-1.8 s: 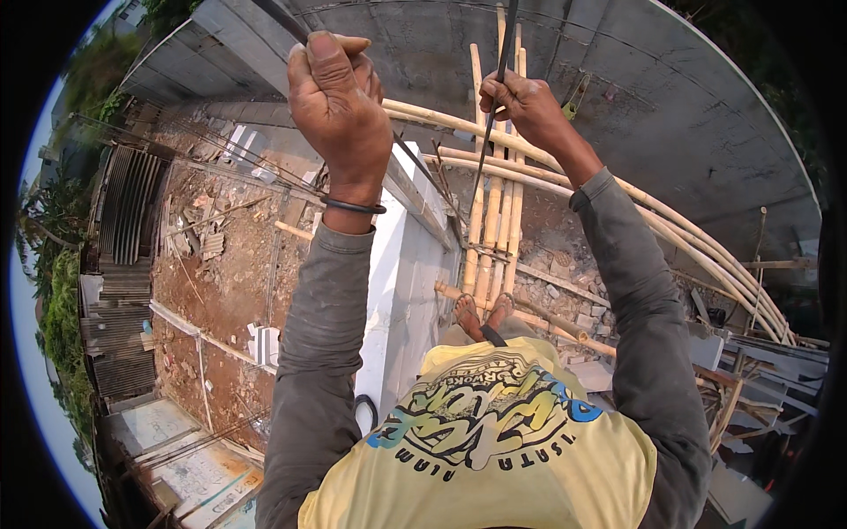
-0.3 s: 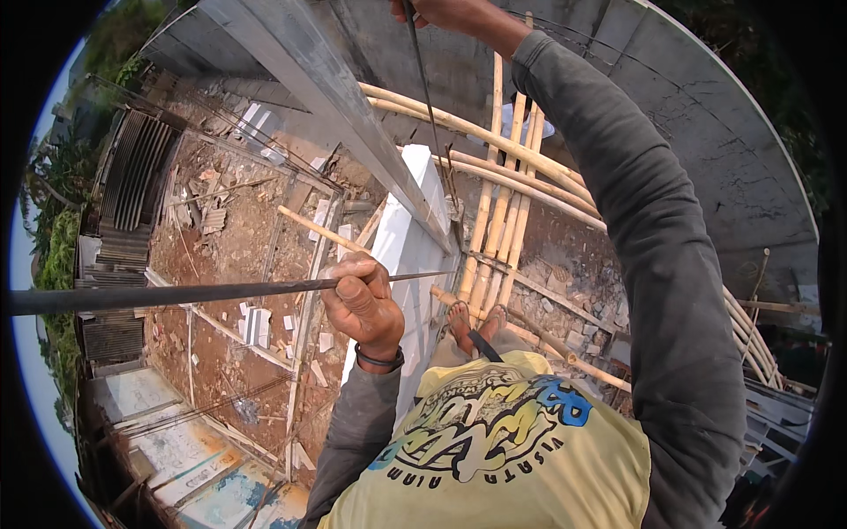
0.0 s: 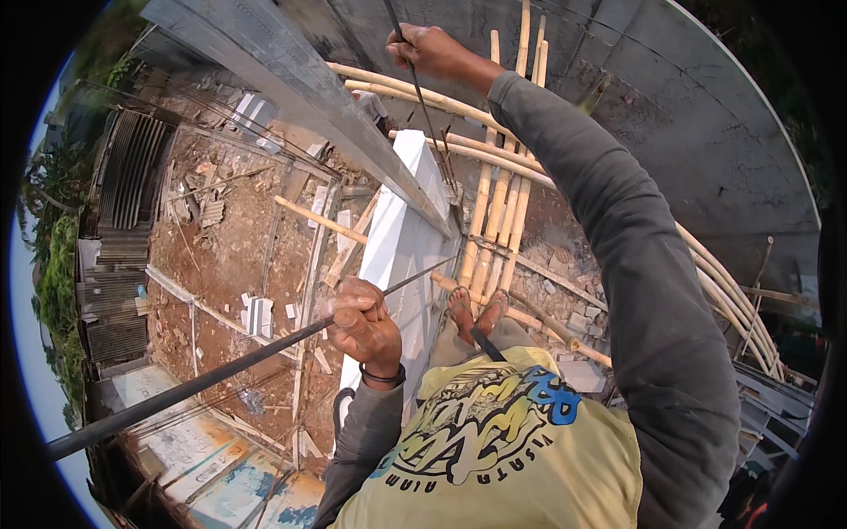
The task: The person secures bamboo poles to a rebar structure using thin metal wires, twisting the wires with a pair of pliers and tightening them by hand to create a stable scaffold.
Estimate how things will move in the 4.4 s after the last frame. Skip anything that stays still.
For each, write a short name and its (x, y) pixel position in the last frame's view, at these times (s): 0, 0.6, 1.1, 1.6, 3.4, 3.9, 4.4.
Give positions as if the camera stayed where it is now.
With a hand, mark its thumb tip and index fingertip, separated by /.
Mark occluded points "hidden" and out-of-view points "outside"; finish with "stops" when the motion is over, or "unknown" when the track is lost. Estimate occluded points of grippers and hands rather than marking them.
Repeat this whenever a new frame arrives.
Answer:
long dark steel rebar rod: (318, 327) (358, 368) (347, 390) (336, 398) (336, 410) (304, 442) (312, 463)
long dark steel rebar rod: (401, 40) (419, 83) (418, 92) (418, 87) (408, 79) hidden hidden
left hand: (338, 315)/(368, 304) (373, 348)/(386, 343) (341, 400)/(357, 384) (329, 410)/(349, 392) (331, 410)/(356, 403) (299, 447)/(316, 431) (299, 470)/(319, 454)
right hand: (387, 44)/(397, 51) (414, 104)/(425, 106) (415, 113)/(420, 113) (413, 108)/(422, 111) (406, 117)/(411, 118) (415, 85)/(416, 89) (418, 84)/(424, 95)

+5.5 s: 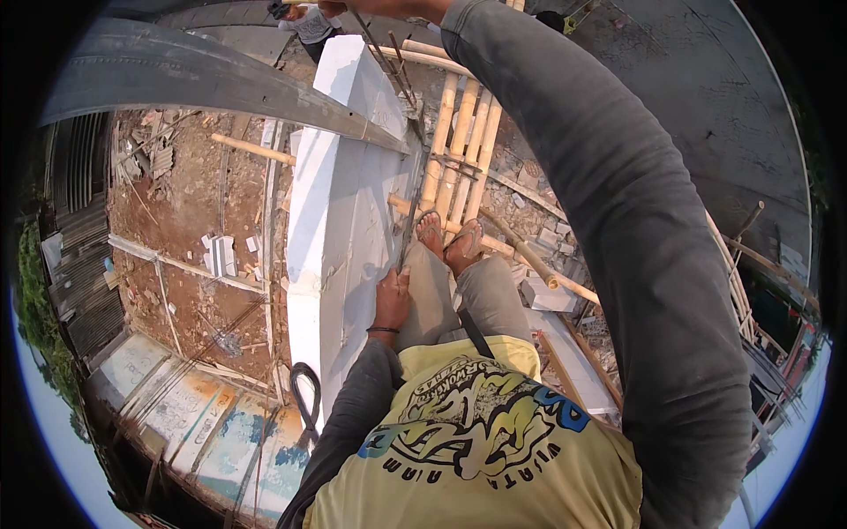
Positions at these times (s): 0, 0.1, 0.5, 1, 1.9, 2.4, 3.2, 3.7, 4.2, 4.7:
long dark steel rebar rod: (401, 264) (398, 253) (400, 220) (408, 204) (400, 179) (402, 197) (410, 191) hidden hidden hidden
long dark steel rebar rod: (357, 19) (357, 23) (365, 30) hidden hidden hidden hidden (372, 34) (367, 24) outside
left hand: (406, 267)/(402, 277) (404, 255)/(401, 265) (404, 229)/(403, 236) (415, 209)/(411, 214) (407, 179)/(403, 189) (407, 200)/(409, 211) (414, 204)/(407, 201) (414, 125)/(411, 120) (400, 65)/(387, 63) (397, 63)/(390, 68)
right hand: (323, 1)/outside (313, 4)/(317, 5) (315, 15)/(320, 12) (382, 51)/(381, 65) (412, 210)/(415, 215) (448, 207)/(450, 212) (471, 211)/(471, 215) (462, 182)/(463, 185) (392, 74)/(391, 73) (365, 27)/(359, 17)

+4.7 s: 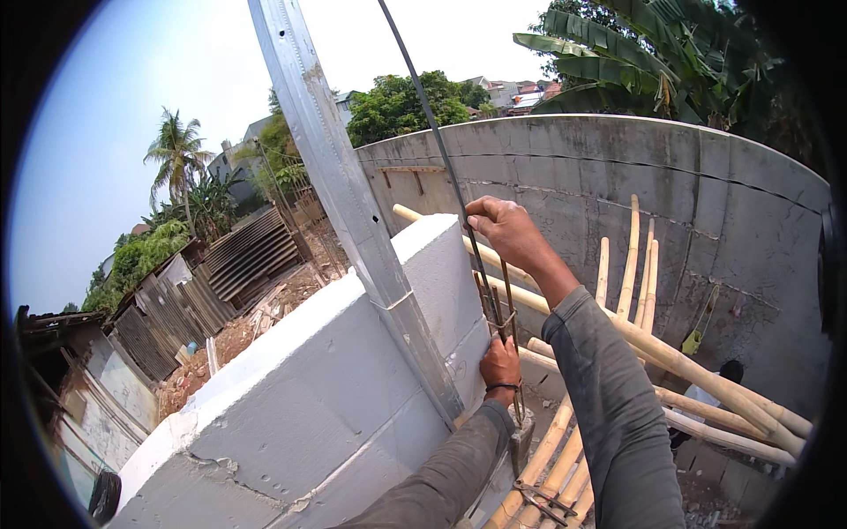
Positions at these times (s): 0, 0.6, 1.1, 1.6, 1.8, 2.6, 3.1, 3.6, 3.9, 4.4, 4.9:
long dark steel rebar rod: (443, 152) (457, 175) hidden hidden hidden (492, 305) (458, 219) (467, 207) stops
short thin metal tie wire: hidden hidden hidden hidden (522, 520) (577, 401) (550, 327) (511, 319) (526, 316) (515, 329) (525, 338)
right hand: (471, 218)/(470, 213) (465, 228)/(470, 222) (487, 425)/(490, 419) (543, 409)/(545, 410) (529, 524)/(531, 518) (583, 413)/(579, 405) (556, 329)/(553, 324) (523, 318)/(521, 314) (536, 317)/(533, 314) (521, 328)/(522, 327) (536, 332)/(535, 328)

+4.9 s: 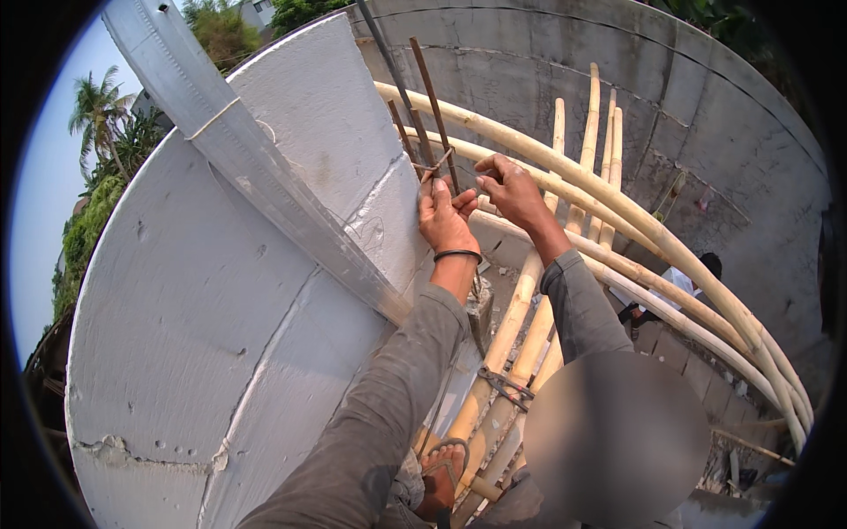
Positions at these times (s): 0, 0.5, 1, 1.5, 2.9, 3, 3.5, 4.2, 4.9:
long dark steel rebar rod: (372, 26) (364, 22) (359, 16) (361, 15) (376, 20) (375, 18) (378, 24) (388, 25) (395, 51)
short thin metal tie wire: (468, 185) (442, 171) (439, 160) (437, 165) (440, 166) (438, 164) (441, 167) stops
left hand: (435, 180)/(433, 172) (440, 183)/(428, 172) (415, 181)/(425, 177) (424, 179)/(433, 176) (443, 183)/(434, 172) (444, 183)/(433, 171) (442, 176)/(436, 172) (442, 176)/(438, 172) (441, 166)/(434, 168)
right hand: (482, 176)/(480, 173) (455, 173)/(451, 169) (460, 163)/(454, 162) (452, 170)/(445, 163) (448, 166)/(442, 173) (450, 162)/(445, 173) (451, 162)/(451, 175) (457, 164)/(454, 175) (463, 181)/(454, 168)

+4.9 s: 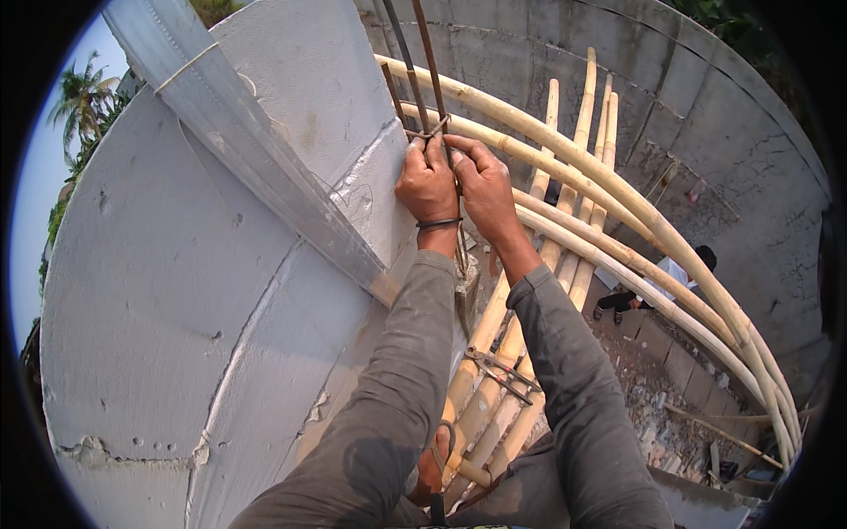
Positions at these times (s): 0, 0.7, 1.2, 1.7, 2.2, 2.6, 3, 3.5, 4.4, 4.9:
long dark steel rebar rod: (392, 16) (397, 25) (408, 9) (413, 1) outside outside (393, 11) (394, 5) outside (414, 0)
left hand: (434, 137)/(426, 139) (435, 144)/(425, 141) (435, 152)/(422, 135) (462, 159)/(444, 140) (464, 141)/(447, 136) (441, 154)/(438, 156) (435, 159)/(433, 145) (431, 166)/(430, 147) (424, 151)/(429, 138) (432, 144)/(443, 136)
right hand: (457, 154)/(448, 140) (452, 152)/(441, 137) (445, 138)/(428, 131) (489, 132)/(477, 123) (481, 129)/(470, 123) (456, 143)/(445, 150) (451, 147)/(449, 146) (451, 139)/(448, 145) (461, 158)/(459, 153) (459, 157)/(453, 151)

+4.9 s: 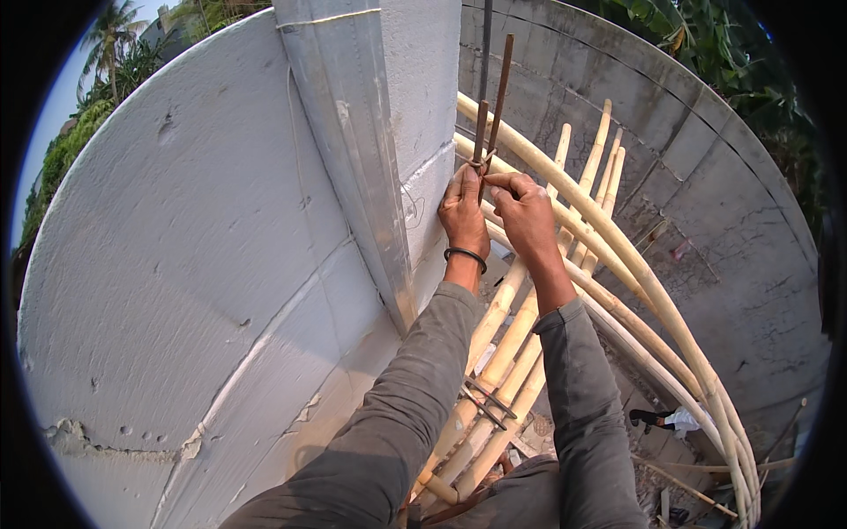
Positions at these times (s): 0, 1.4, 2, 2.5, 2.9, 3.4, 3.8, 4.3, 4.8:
long dark steel rebar rod: (487, 29) (499, 24) (497, 32) (495, 32) (486, 58) (475, 91) (481, 56) (497, 33) (500, 25)
pliers with red and black handles: (486, 401) (486, 401) (486, 401) (486, 401) (486, 401) (481, 386) (534, 272) (514, 237) (508, 234)
left hand: (469, 170)/(477, 164) (469, 174)/(478, 163) (471, 166)/(478, 160) (471, 166)/(477, 160) (456, 155)/(468, 150) (466, 162)/(469, 156) (467, 166)/(472, 159) stops
right hand: (492, 188)/(487, 181) (476, 174)/(488, 173) (488, 178)/(496, 177) (504, 185)/(497, 181) (497, 399)/(503, 380) (490, 409)/(493, 396) (543, 301)/(537, 296) (547, 256)/(541, 256) (537, 251)/(539, 258)

